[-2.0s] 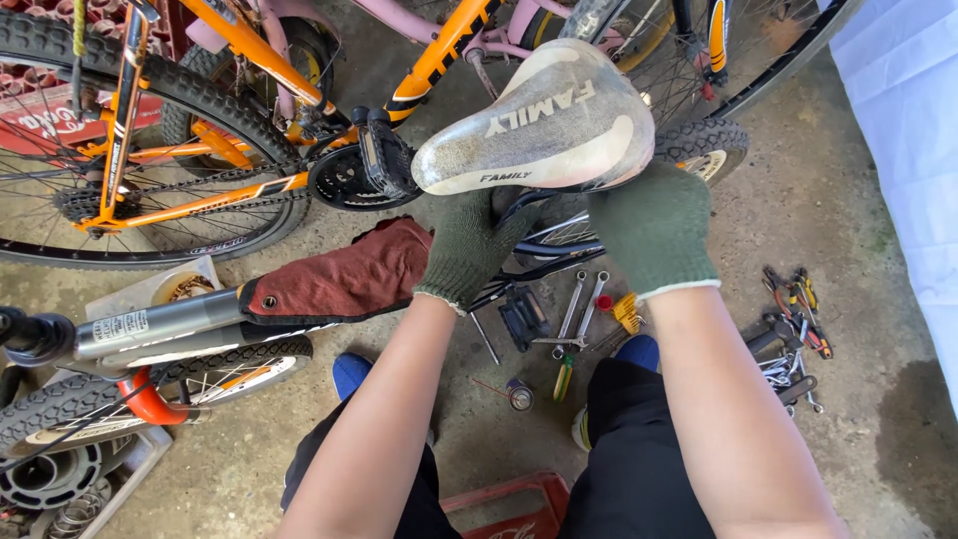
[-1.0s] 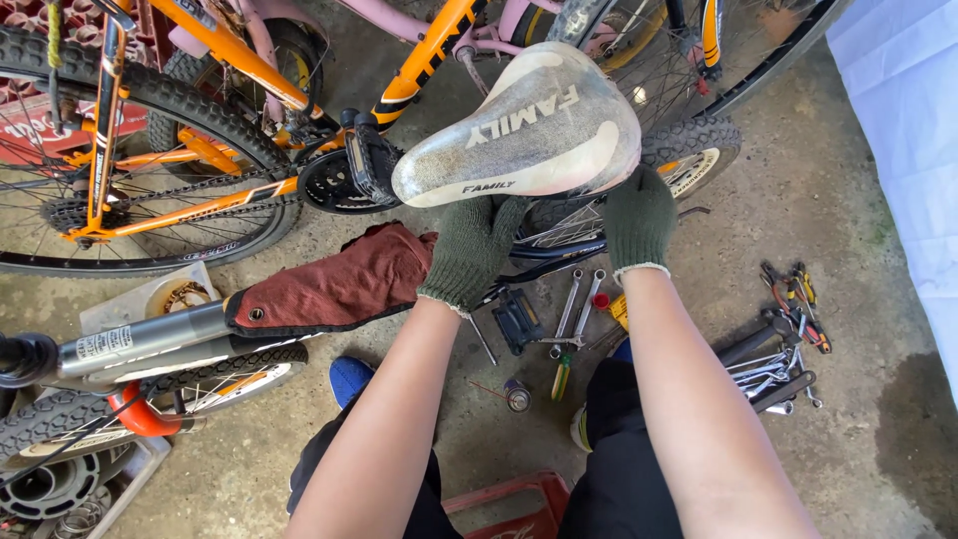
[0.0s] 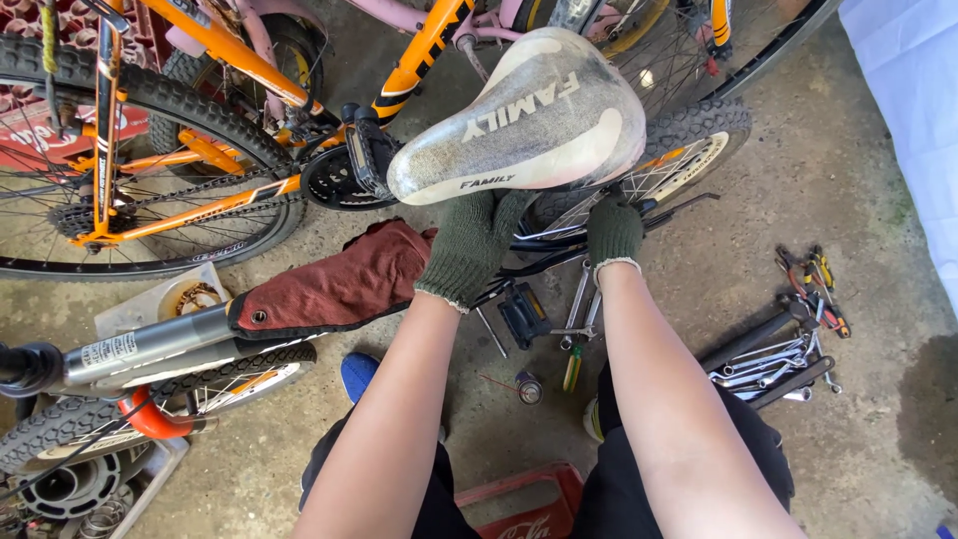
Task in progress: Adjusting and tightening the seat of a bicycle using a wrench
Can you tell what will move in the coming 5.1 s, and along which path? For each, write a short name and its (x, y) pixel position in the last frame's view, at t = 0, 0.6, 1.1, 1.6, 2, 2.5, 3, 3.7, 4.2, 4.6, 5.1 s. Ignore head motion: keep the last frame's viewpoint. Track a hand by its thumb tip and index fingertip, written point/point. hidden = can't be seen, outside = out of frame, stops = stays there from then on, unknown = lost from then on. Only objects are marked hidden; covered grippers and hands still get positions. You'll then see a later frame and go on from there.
silver double-ended ring wrench: (554, 244) (551, 234) (552, 243) (554, 243) (551, 244) (554, 245) (555, 245) (564, 208) (572, 226) (565, 240) (561, 239)
left hand: (519, 210)/(512, 182) (495, 192)/(521, 168) (511, 188)/(515, 163) (525, 185)/(522, 157) (512, 183)/(513, 165) (511, 180)/(512, 154) (520, 186)/(519, 163) (529, 173)/(513, 145) (535, 200)/(518, 174) (526, 196)/(510, 170) (526, 198)/(513, 162)
right hand: (605, 202)/(609, 213) (559, 202)/(567, 208) (524, 245)/(548, 225) (539, 241)/(563, 226) (552, 226)/(556, 230) (539, 221)/(545, 216) (545, 217)/(536, 215) (601, 131)/(619, 121) (653, 160)/(632, 185) (625, 191)/(625, 201) (604, 216)/(612, 225)

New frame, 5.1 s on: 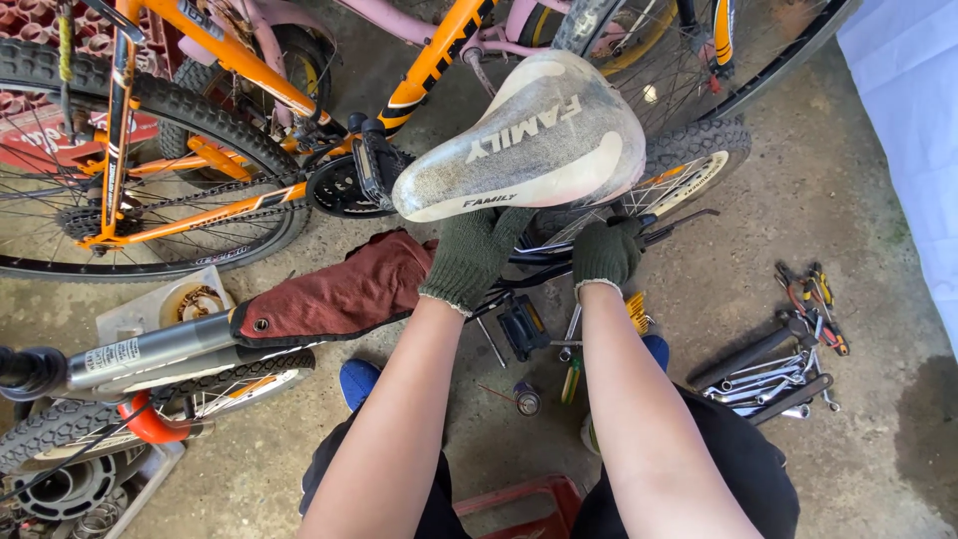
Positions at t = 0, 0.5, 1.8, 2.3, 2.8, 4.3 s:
small bicycle with grey FAMILY saddle and maroon frame cover: (394, 273) (389, 275) (359, 296) (356, 292) (357, 293) (376, 294)
left hand: (523, 211)/(510, 176) (529, 195)/(527, 189) (506, 218)/(510, 200) (500, 221)/(497, 199) (499, 214)/(507, 189) (528, 201)/(520, 197)
right hand: (600, 228)/(608, 236) (519, 250)/(530, 229) (534, 243)/(548, 244) (530, 248)/(541, 243) (527, 241)/(540, 240) (610, 197)/(625, 200)

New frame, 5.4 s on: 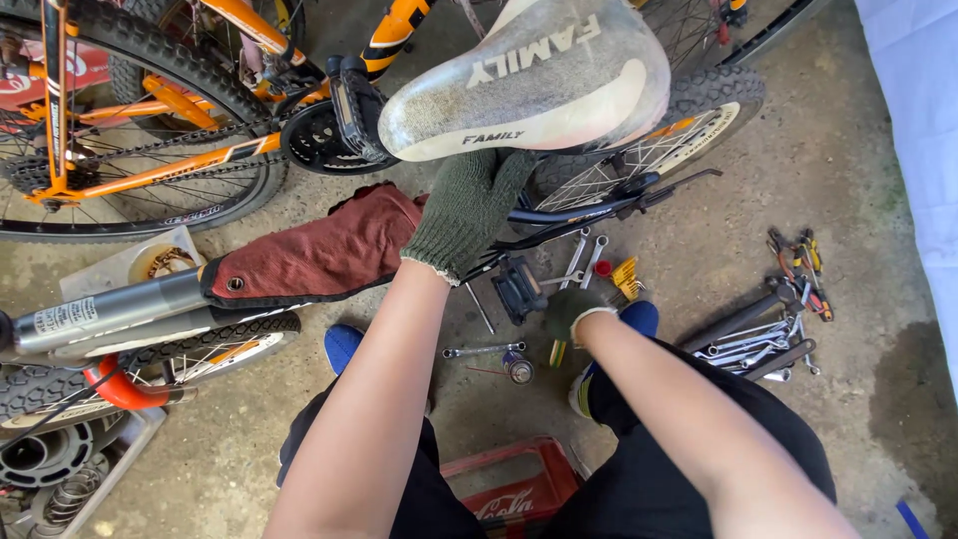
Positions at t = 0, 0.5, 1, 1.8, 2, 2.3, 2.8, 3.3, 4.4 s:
silver double-ended ring wrench: (484, 349) (502, 352) (521, 331) (624, 223) (628, 217) (639, 219) (630, 214) (596, 226) (585, 201)
small bicycle with grey FAMILY saddle and maroon frame cover: (382, 232) (375, 181) (361, 189) (434, 254) (434, 254) (434, 254) (434, 254) (410, 250) (387, 237)
left hand: (530, 154)/(527, 159) (501, 169)/(504, 154) (483, 198)/(486, 149) (535, 275)/(532, 229) (521, 285)/(534, 228) (529, 261)/(535, 211) (512, 230)/(517, 197) (504, 206)/(495, 168) (510, 169)/(499, 161)
right hand: (542, 311)/(549, 304) (469, 341)/(476, 343) (472, 333)/(478, 339) (604, 205)/(598, 187) (616, 194)/(610, 177) (647, 182)/(640, 164) (673, 204)/(665, 173) (598, 233)/(589, 207) (579, 200)/(592, 198)

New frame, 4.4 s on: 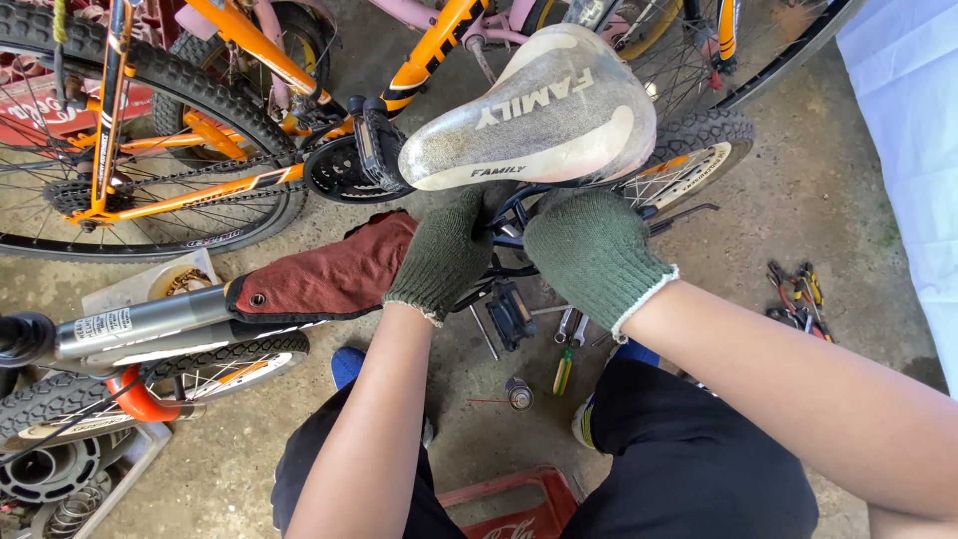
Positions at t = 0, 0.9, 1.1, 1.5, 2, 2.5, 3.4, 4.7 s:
silver double-ended ring wrench: (563, 234) (567, 231) (563, 230) (562, 229) (561, 227) (571, 211) (561, 214) (573, 221)
left hand: (500, 203)/(492, 196) (506, 234)/(497, 195) (507, 235)/(496, 194) (504, 236)/(495, 195) (515, 235)/(496, 201) (505, 228)/(490, 193) (512, 228)/(496, 201) (514, 231)/(498, 201)
right hand: (561, 232)/(573, 231) (549, 221)/(556, 223) (545, 222)/(555, 225) (542, 227)/(555, 227) (557, 209)/(571, 205) (594, 199)/(613, 219) (590, 182)/(612, 175) (670, 157)/(656, 175)

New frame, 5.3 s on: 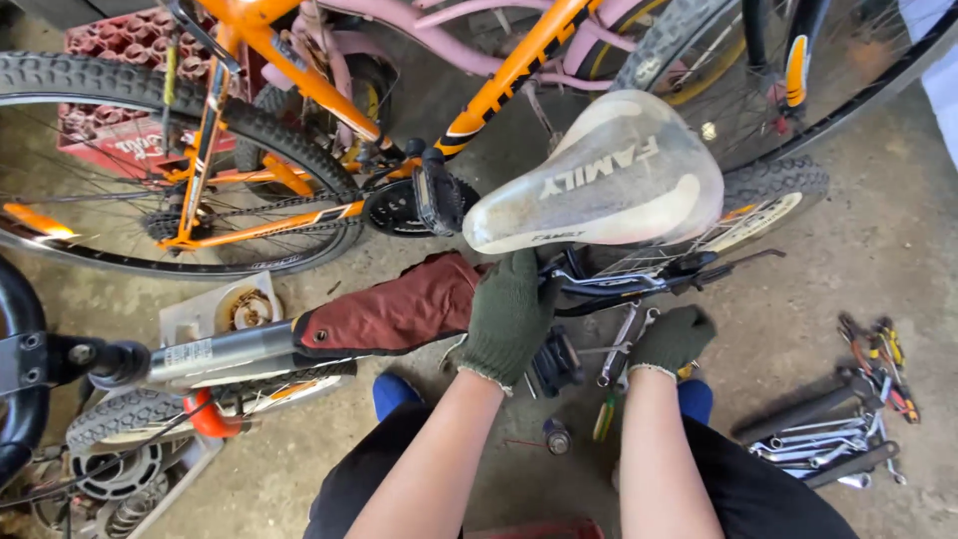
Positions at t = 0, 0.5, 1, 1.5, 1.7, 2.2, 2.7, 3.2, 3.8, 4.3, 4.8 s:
silver double-ended ring wrench: (606, 280) (600, 280) (601, 280) (606, 287) (598, 286) (596, 286) (609, 283) (615, 281) (615, 264) (620, 258) (619, 257)
left hand: (553, 282)/(534, 256) (553, 278)/(532, 251) (559, 280)/(542, 248) (538, 277)/(543, 232) (535, 267)/(550, 229) (554, 284)/(543, 239) (545, 287)/(535, 240) (549, 283)/(536, 241) (554, 279)/(537, 238) stops
right hand: (669, 307)/(683, 311) (607, 273)/(604, 273) (582, 285)/(592, 266) (601, 275)/(608, 264) (606, 269)/(614, 257) (604, 286)/(617, 286) (609, 267)/(620, 270) (605, 271)/(617, 272) (653, 286)/(676, 248) (670, 247)/(722, 218) (645, 242)/(658, 232)

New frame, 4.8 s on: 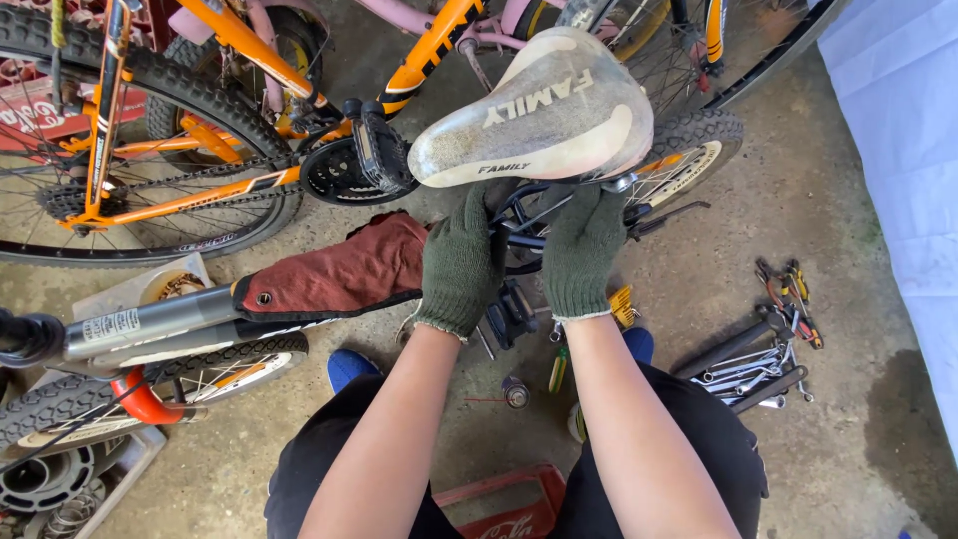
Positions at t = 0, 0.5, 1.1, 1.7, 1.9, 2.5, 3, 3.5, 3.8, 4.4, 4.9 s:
silver double-ended ring wrench: (563, 204) (558, 205) (566, 209) (565, 197) (568, 196) (567, 195) (544, 191) (546, 204) (550, 211) (514, 238) (505, 249)
left hand: (505, 230)/(488, 194) (505, 232)/(491, 193) (506, 235)/(488, 195) (504, 228)/(492, 191) (501, 229)/(488, 192) (501, 233)/(485, 186) (562, 227)/(545, 186) (579, 206)/(574, 198) (603, 189)/(604, 156) (599, 214)/(596, 174) (550, 294)/(546, 270)
right hand: (587, 186)/(599, 176) (594, 190)/(624, 154) (615, 177)/(634, 158) (637, 165)/(645, 131) (636, 164)/(643, 131) (643, 154)/(656, 123) (608, 158)/(623, 119) (548, 69)/(549, 58) (530, 58)/(537, 82) (526, 63)/(546, 61) (525, 61)/(542, 59)

